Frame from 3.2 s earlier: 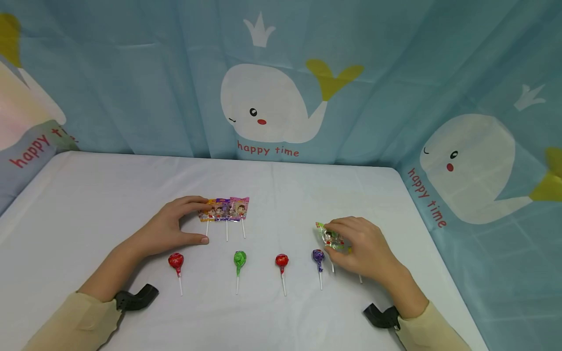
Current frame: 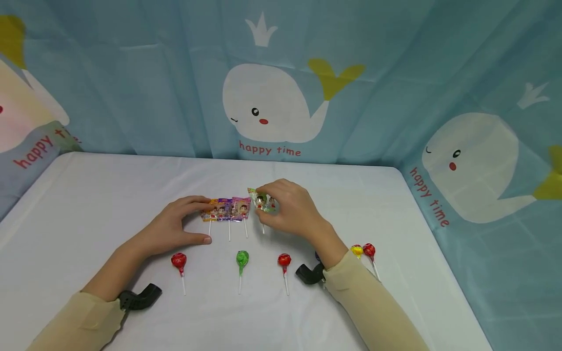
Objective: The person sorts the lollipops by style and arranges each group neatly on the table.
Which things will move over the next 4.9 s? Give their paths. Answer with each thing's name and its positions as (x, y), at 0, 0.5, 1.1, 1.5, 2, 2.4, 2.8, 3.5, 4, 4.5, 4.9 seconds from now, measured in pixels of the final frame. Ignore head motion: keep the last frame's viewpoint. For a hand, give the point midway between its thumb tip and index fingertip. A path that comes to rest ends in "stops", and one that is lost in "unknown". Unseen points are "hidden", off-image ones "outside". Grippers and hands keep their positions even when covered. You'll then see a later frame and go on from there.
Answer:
right hand: (250, 203) (243, 202) (243, 204) (243, 207) (242, 207) (241, 209) (239, 212) (235, 227) (230, 252) (230, 270) (231, 273)

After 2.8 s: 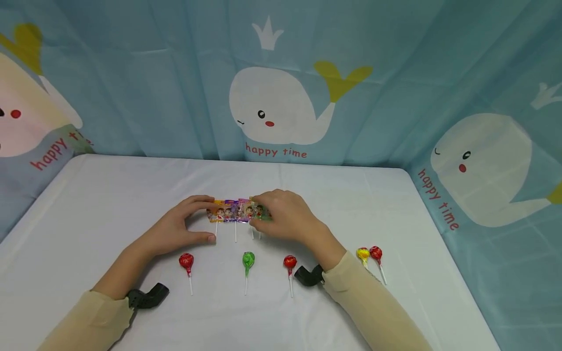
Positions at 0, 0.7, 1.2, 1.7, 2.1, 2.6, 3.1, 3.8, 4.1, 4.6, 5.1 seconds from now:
round red lollipop: (186, 261) (186, 261) (186, 261) (186, 261) (186, 261) (186, 261) (187, 262) (193, 263) (198, 259) (206, 257) (206, 257)
left hand: (210, 225) (196, 246) (191, 268) (189, 274) (187, 275) (187, 275) (186, 276) (188, 280) (193, 276) (199, 273) (199, 273)
right hand: (245, 213) (241, 228) (236, 253) (236, 271) (237, 274) (237, 276) (235, 277) (235, 274) (235, 275) (235, 272) (235, 268)

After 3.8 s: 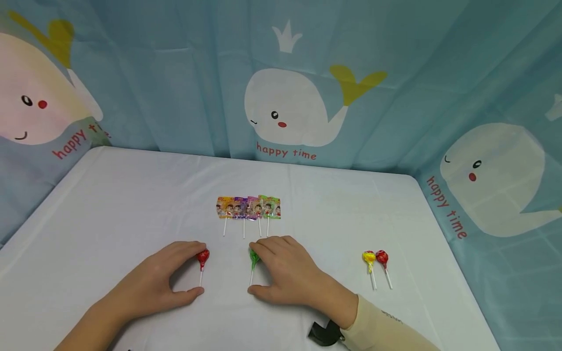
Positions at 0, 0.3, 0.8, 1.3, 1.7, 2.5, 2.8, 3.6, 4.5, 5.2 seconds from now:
round red lollipop: (203, 256) (208, 253) (215, 251) stops
round green lollipop: (254, 255) (254, 255) (253, 254) (254, 251) (244, 251) (228, 251) stops
left hand: (198, 272) (202, 268) (208, 266) stops
right hand: (243, 270) (243, 270) (243, 268) (243, 264) (234, 264) (217, 263) (215, 262) (214, 264) (214, 267) (228, 269)

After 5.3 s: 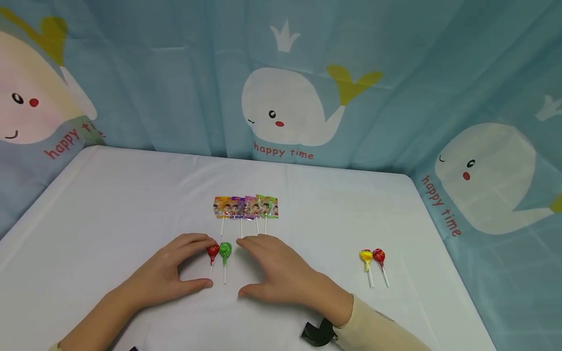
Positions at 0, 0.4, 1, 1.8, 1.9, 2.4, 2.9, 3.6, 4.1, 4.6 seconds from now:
round red lollipop: (295, 260) (295, 260) (295, 260) (295, 260) (295, 260) (294, 261) (293, 262) (292, 261) (289, 259) (283, 250)
right hand: (230, 269) (244, 269) (263, 271) (285, 279) (286, 279) (286, 278) (286, 279) (285, 278) (281, 274) (275, 266)

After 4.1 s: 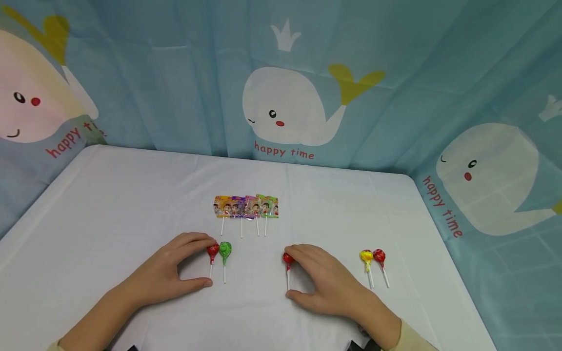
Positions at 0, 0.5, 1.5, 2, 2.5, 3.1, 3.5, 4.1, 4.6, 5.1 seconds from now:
round red lollipop: (288, 258) (282, 250) (249, 245) (239, 246) stops
right hand: (281, 274) (274, 266) (241, 260) (230, 260) (227, 261) unknown

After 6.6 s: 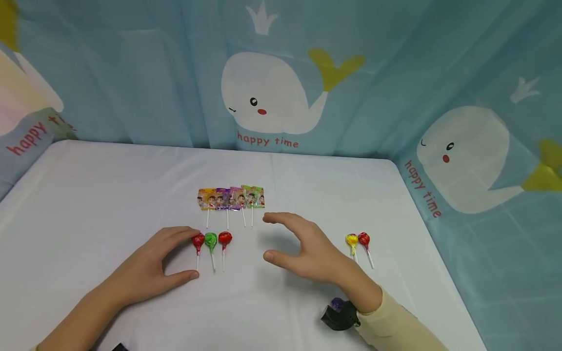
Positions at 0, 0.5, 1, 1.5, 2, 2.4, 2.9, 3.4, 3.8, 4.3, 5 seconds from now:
right hand: (257, 237) (271, 241) (281, 250) (302, 253) (309, 258) (313, 260) (315, 259) (317, 257) (323, 262) (333, 273) (315, 217)

